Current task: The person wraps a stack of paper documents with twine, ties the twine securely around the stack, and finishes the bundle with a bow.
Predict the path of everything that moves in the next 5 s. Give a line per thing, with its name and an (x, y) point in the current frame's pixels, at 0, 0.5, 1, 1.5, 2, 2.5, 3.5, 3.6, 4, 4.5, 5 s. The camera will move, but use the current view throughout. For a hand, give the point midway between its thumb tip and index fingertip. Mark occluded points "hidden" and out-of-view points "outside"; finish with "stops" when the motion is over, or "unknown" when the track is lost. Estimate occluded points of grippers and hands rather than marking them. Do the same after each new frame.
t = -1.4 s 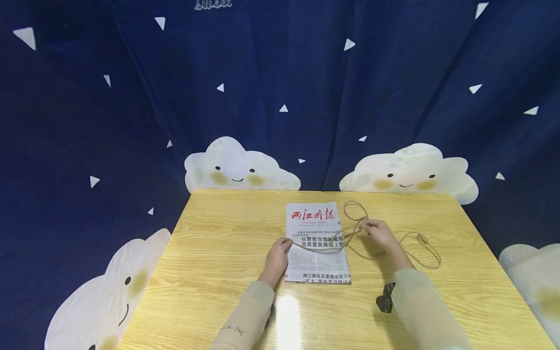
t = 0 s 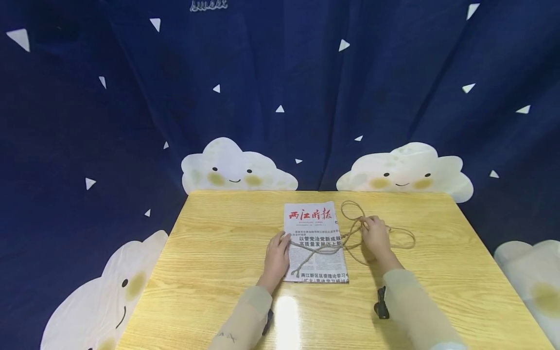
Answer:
brown twine: (348, 238) (348, 238) (348, 241) (339, 242) (333, 242) (328, 242) (318, 241) (318, 241) (314, 245) stops
left hand: (293, 240) (305, 260) (282, 258) (245, 255) (241, 245) (287, 249) (245, 242) (245, 242) (274, 239) (284, 247) (264, 249)
right hand: (363, 224) (356, 234) (370, 238) (386, 243) (387, 236) (367, 238) (375, 245) (375, 244) (363, 241) (360, 245) (365, 246)

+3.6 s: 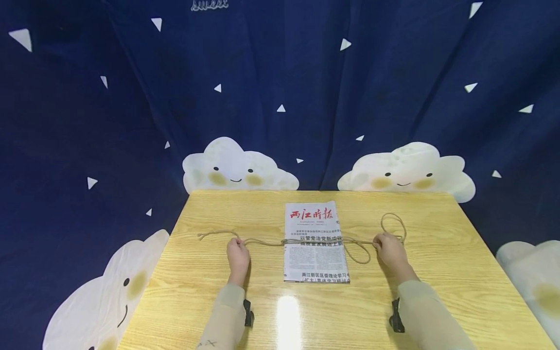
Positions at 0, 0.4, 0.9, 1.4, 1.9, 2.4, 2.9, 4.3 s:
left hand: (246, 241) (275, 239) (285, 247) (265, 249) (249, 245) (287, 247) (281, 245) (288, 247)
right hand: (376, 244) (364, 241) (362, 245) (366, 245) (367, 245) (359, 245) (360, 246) (352, 247)

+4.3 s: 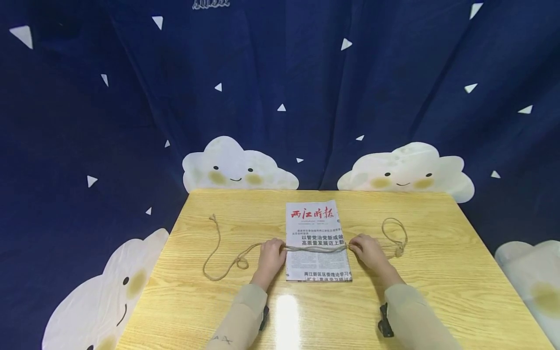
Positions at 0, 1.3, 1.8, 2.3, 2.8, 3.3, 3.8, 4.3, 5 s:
stack of folded newspapers: (317, 240) (317, 240) (314, 242) (316, 243) (321, 245) (322, 250) (320, 250) stops
left hand: (288, 247) (292, 259) (303, 280) (293, 269) (284, 248) (284, 241) (285, 248) (284, 264) (281, 250)
right hand: (352, 246) (346, 230) (339, 233) (344, 241) (346, 262) (341, 278) (350, 250) (356, 241) (355, 253)

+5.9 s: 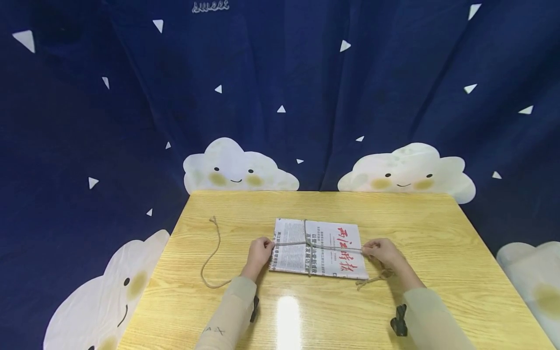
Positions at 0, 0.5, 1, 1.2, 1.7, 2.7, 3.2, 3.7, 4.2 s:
stack of folded newspapers: (317, 249) (318, 249) (318, 250) (318, 249) (317, 248) (317, 225) (313, 243) (313, 252) (313, 251)
brown twine: (307, 245) (307, 246) (308, 247) (309, 247) (311, 248) (306, 229) (301, 246) (300, 253) (301, 253)
right hand: (365, 249) (365, 252) (363, 252) (364, 251) (362, 250) (366, 230) (362, 239) (361, 250) (357, 250)

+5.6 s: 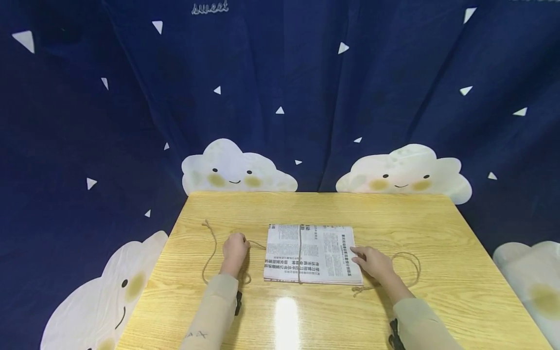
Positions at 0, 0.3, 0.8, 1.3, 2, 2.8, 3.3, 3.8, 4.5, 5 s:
brown twine: (300, 255) (300, 254) (300, 249) (310, 242) (310, 242) (312, 242) (312, 241) (311, 241) (322, 242) (333, 248)
left hand: (250, 245) (250, 231) (271, 216) (299, 244) (291, 253) (285, 249) stops
right hand: (354, 254) (354, 254) (354, 254) (354, 254) (354, 254) (353, 253) (338, 241) (315, 230) (370, 226) (388, 248)

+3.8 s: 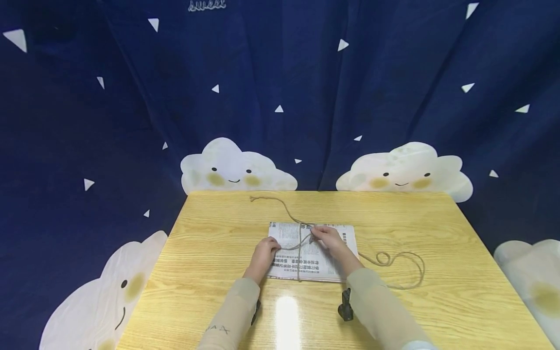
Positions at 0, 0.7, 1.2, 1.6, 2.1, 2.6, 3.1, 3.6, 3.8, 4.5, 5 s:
brown twine: (311, 240) (322, 241) (333, 248) (335, 255) (335, 257) (335, 257) (333, 257) (326, 249) (325, 248) stops
right hand: (315, 229) (370, 225) (389, 247) (391, 256) (370, 282) (380, 293) (358, 261) (318, 228) (313, 226) (308, 227) (298, 236)

